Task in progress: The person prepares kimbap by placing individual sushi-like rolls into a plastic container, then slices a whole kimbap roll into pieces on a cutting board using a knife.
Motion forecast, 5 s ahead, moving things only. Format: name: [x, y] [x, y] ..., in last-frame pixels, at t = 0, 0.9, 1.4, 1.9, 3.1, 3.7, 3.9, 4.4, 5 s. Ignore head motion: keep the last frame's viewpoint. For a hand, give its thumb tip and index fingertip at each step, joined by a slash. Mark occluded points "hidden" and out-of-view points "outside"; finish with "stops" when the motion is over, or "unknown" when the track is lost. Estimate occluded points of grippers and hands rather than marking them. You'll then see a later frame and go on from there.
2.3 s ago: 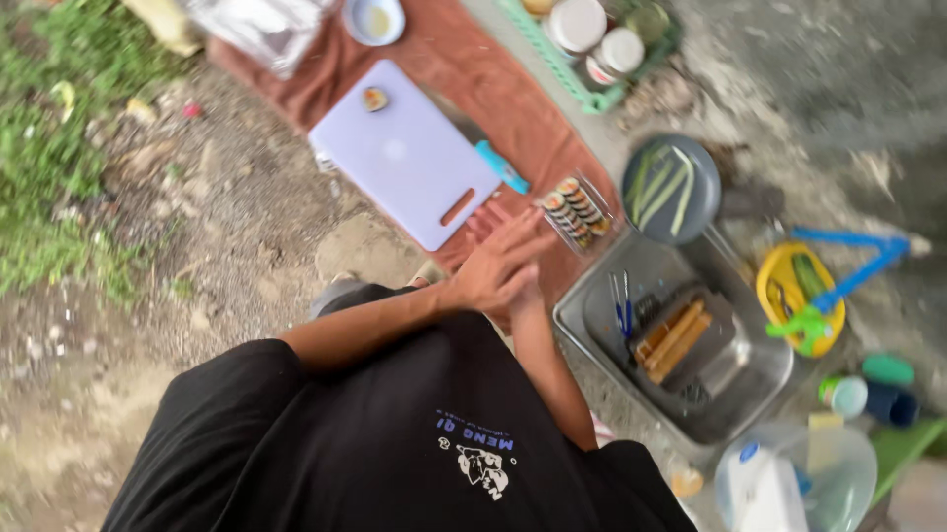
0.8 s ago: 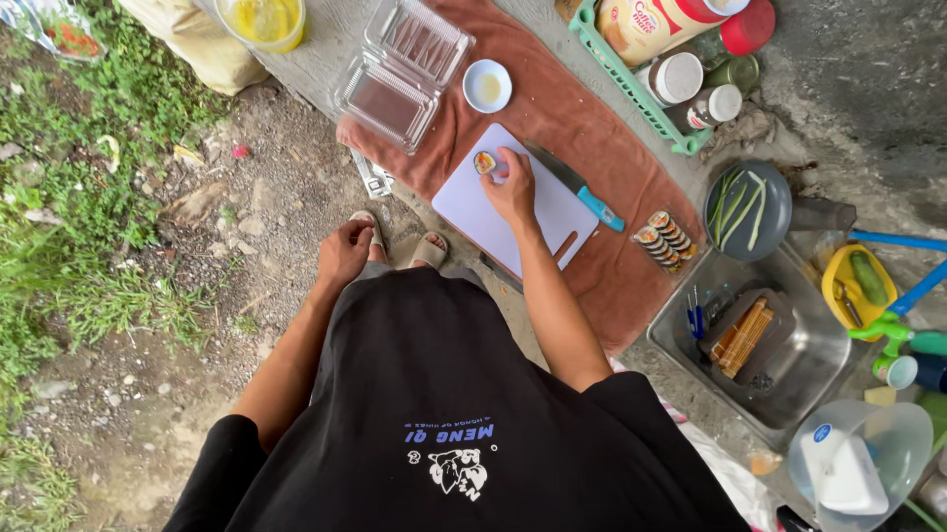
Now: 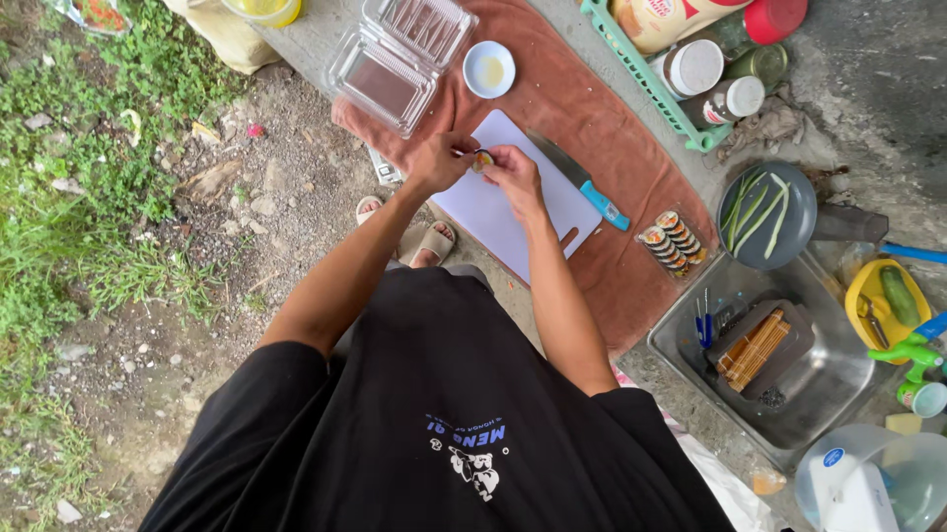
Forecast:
whole kimbap roll: hidden outside outside outside [328, 27] [391, 205] [383, 233] [313, 302] [163, 357]
left hand: [472, 157]/[475, 148] [361, 191]/[374, 187] [312, 158]/[326, 156] [223, 115]/[236, 110] [256, 72]/outside [354, 204]/[363, 163] [326, 193]/[335, 178] [262, 257]/[259, 248] [101, 323]/[103, 317]
right hand: [484, 167]/[486, 154] outside [284, 22]/[279, 10] outside [371, 46]/[351, 1] [410, 240]/[407, 209] [396, 257]/[382, 234] [339, 305]/[322, 288] [201, 362]/[191, 346]

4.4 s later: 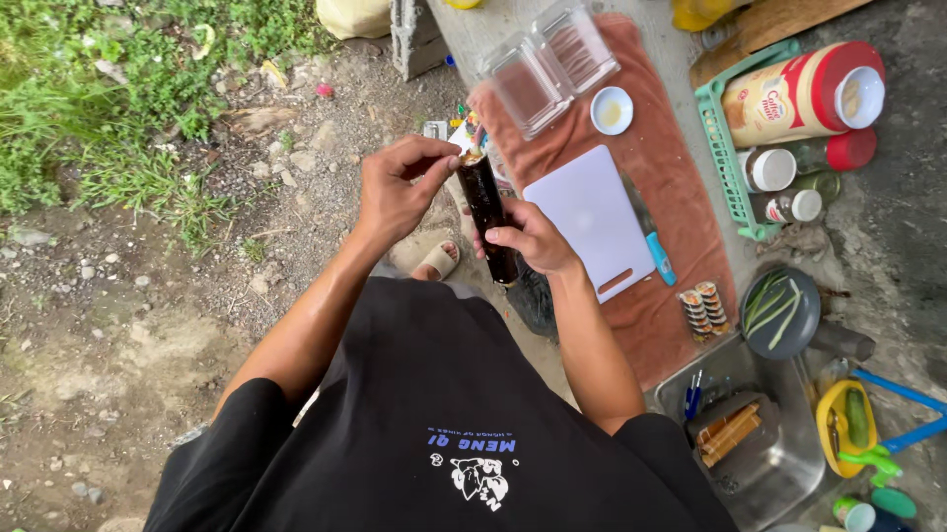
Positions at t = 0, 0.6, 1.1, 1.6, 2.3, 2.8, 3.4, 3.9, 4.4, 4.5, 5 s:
whole kimbap roll: [487, 217] [344, 214] [317, 215] [373, 217] [534, 225] [577, 216] stops
left hand: [454, 161]/[454, 151] [271, 159]/[278, 153] [252, 157]/[253, 147] [119, 121]/[97, 53] [525, 219]/[547, 209] [562, 197]/[585, 189] [557, 193]/[587, 184] [561, 196]/[586, 191] [565, 201]/[589, 195] [568, 209]/[592, 203] [570, 211]/[590, 208]
right hand: [490, 233]/[468, 215] [344, 232]/[324, 217] [313, 227]/[299, 211] [362, 240]/[347, 215] [540, 263]/[550, 225] [583, 252]/[605, 234] [593, 240]/[610, 231] [591, 235]/[594, 234] [598, 236]/[608, 236] [589, 230]/[603, 228] [593, 228]/[601, 225]

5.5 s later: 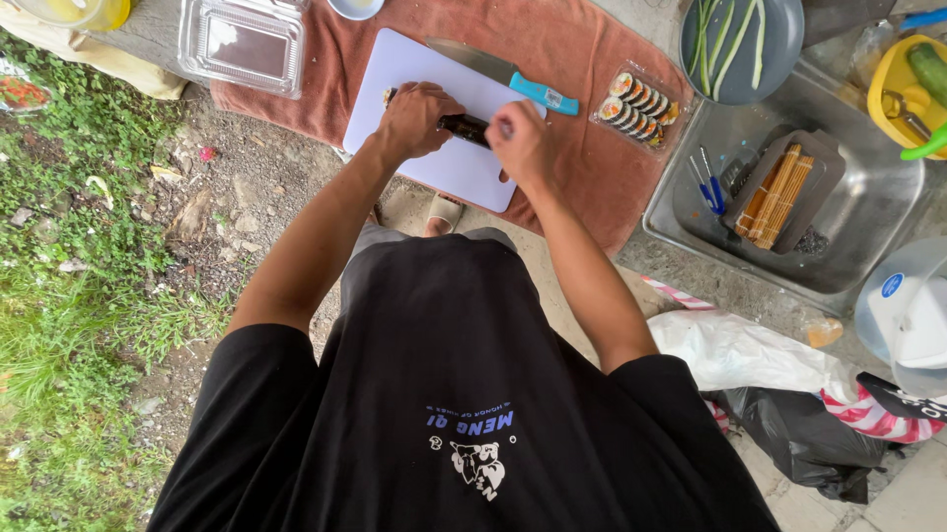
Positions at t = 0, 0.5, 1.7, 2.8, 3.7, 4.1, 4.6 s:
whole kimbap roll: [460, 126] [452, 116] [454, 121] [441, 105] [441, 104] [418, 121] [414, 111]
blue-handled knife: [506, 77] [506, 77] [506, 77] [506, 77] [500, 65] [478, 177] [470, 187]
left hand: [444, 137]/[461, 113] [472, 133]/[479, 123] [316, 250]/[311, 247] [402, 100]/[413, 79] [440, 133]/[458, 96] [457, 151]/[488, 106] [461, 138]/[471, 129]
right hand: [491, 127]/[498, 129] [529, 263]/[526, 253] [508, 275]/[502, 260] [470, 133]/[477, 103] [513, 106]/[528, 84] [463, 214]/[481, 205] [454, 217]/[469, 213]

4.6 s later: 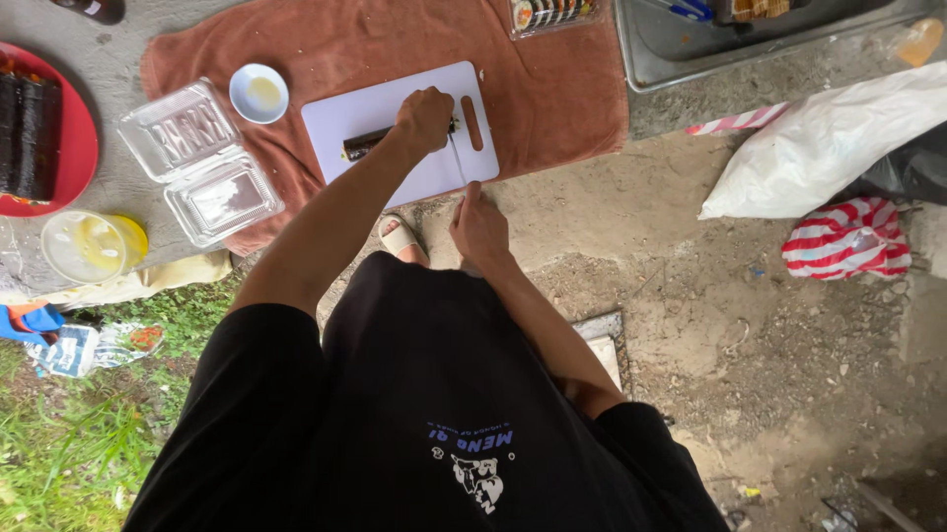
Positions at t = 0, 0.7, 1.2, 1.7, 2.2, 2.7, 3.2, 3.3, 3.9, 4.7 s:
whole kimbap roll: [388, 139] [385, 140] [386, 140] [384, 136] [386, 137] [387, 137] [384, 135] [383, 135] [377, 150] [440, 133]
blue-handled knife: [460, 167] [463, 169] [463, 165] [464, 165] [465, 163] [461, 146] [455, 148] [452, 133] [461, 161] [405, 182]
left hand: [434, 132]/[438, 119] [430, 131]/[434, 120] [431, 131]/[436, 122] [431, 127]/[438, 119] [431, 128]/[437, 120] [434, 126]/[439, 118] [431, 127]/[437, 117] [431, 129]/[437, 116] [434, 157]/[455, 96] [398, 169]/[405, 112]
right hand: [461, 202]/[472, 190] [458, 207]/[470, 189] [458, 203]/[469, 191] [458, 207]/[470, 191] [456, 208]/[469, 190] [451, 187]/[463, 174] [441, 193]/[459, 171] [439, 179]/[456, 162] [449, 206]/[462, 193] [414, 217]/[426, 208]

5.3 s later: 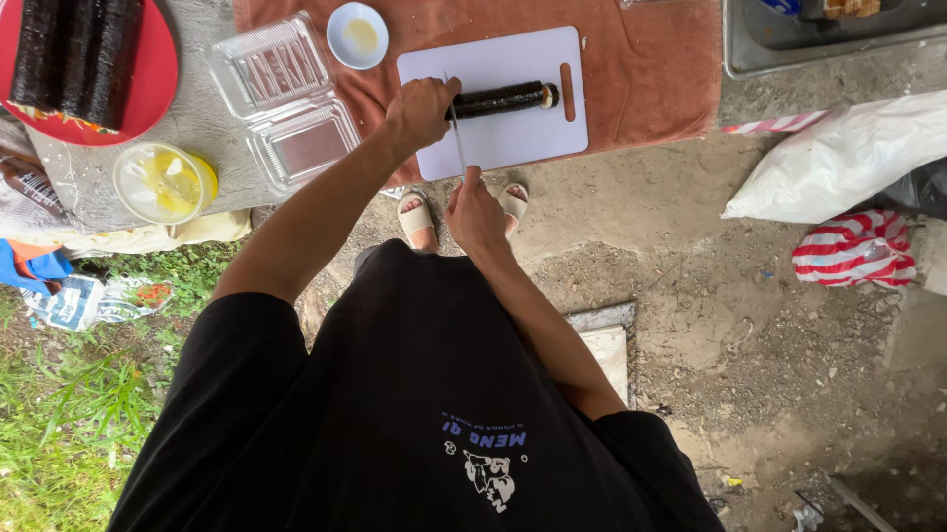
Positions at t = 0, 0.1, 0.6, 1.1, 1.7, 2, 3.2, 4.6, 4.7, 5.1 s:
whole kimbap roll: [493, 100] [494, 102] [496, 99] [496, 97] [497, 99] [496, 104] [499, 102] [564, 64] stops
blue-handled knife: [459, 148] [459, 147] [460, 149] [461, 149] [463, 152] [456, 131] [462, 147] [621, 12] [619, 4] outside
kimbap end piece: [549, 96] [549, 96] [549, 96] [549, 96] [549, 96] [549, 96] [549, 96] [549, 96] [549, 96] outside
left hand: [444, 125]/[449, 94] [443, 125]/[449, 94] [444, 118]/[446, 96] [440, 112]/[446, 98] [439, 113]/[447, 102] [438, 117]/[446, 107] [439, 118]/[447, 107] [504, 107]/[500, 77] [510, 104]/[504, 74] [530, 95]/[509, 73]
right hand: [456, 188]/[470, 175] [457, 187]/[470, 177] [456, 188]/[469, 180] [457, 192]/[471, 180] [456, 199]/[472, 184] [450, 175]/[466, 163] [455, 191]/[471, 170] [654, 56]/[658, 19] [653, 47]/[655, 10] [632, 70]/[630, 17]

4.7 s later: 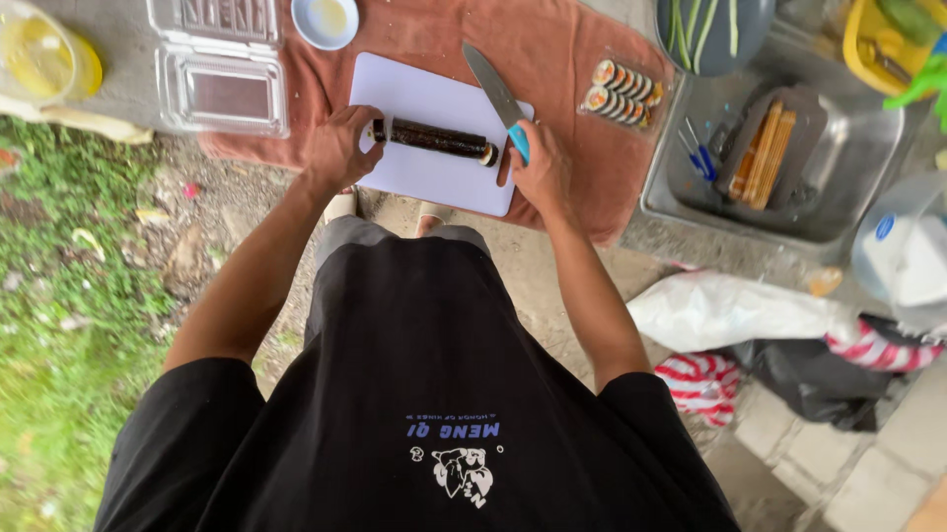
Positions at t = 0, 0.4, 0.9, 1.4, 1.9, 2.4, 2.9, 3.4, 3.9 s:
kimbap end piece: [490, 155] [500, 144] [497, 148] [494, 144] [270, 33] [247, 25] [241, 28] [238, 23] outside
kimbap end piece: [377, 130] [377, 144] [382, 143] [278, 88] [257, 47] [263, 50] [249, 54] [246, 50] [209, 26]
left hand: [378, 147]/[378, 118] [395, 149]/[378, 121] [391, 150]/[381, 120] [259, 97]/[238, 65] [223, 58]/[188, 32] [221, 53]/[195, 32] [209, 58]/[148, 6] [190, 57]/[141, 4] [145, 239]/[116, 215]
right hand: [514, 151]/[521, 122] [494, 161]/[502, 118] [493, 157]/[495, 132] [479, 151]/[486, 126] [259, 48]/[248, 11] [240, 41]/[241, 16] [250, 23]/[230, 7] [254, 30]/[236, 21] [97, 193]/[91, 224]

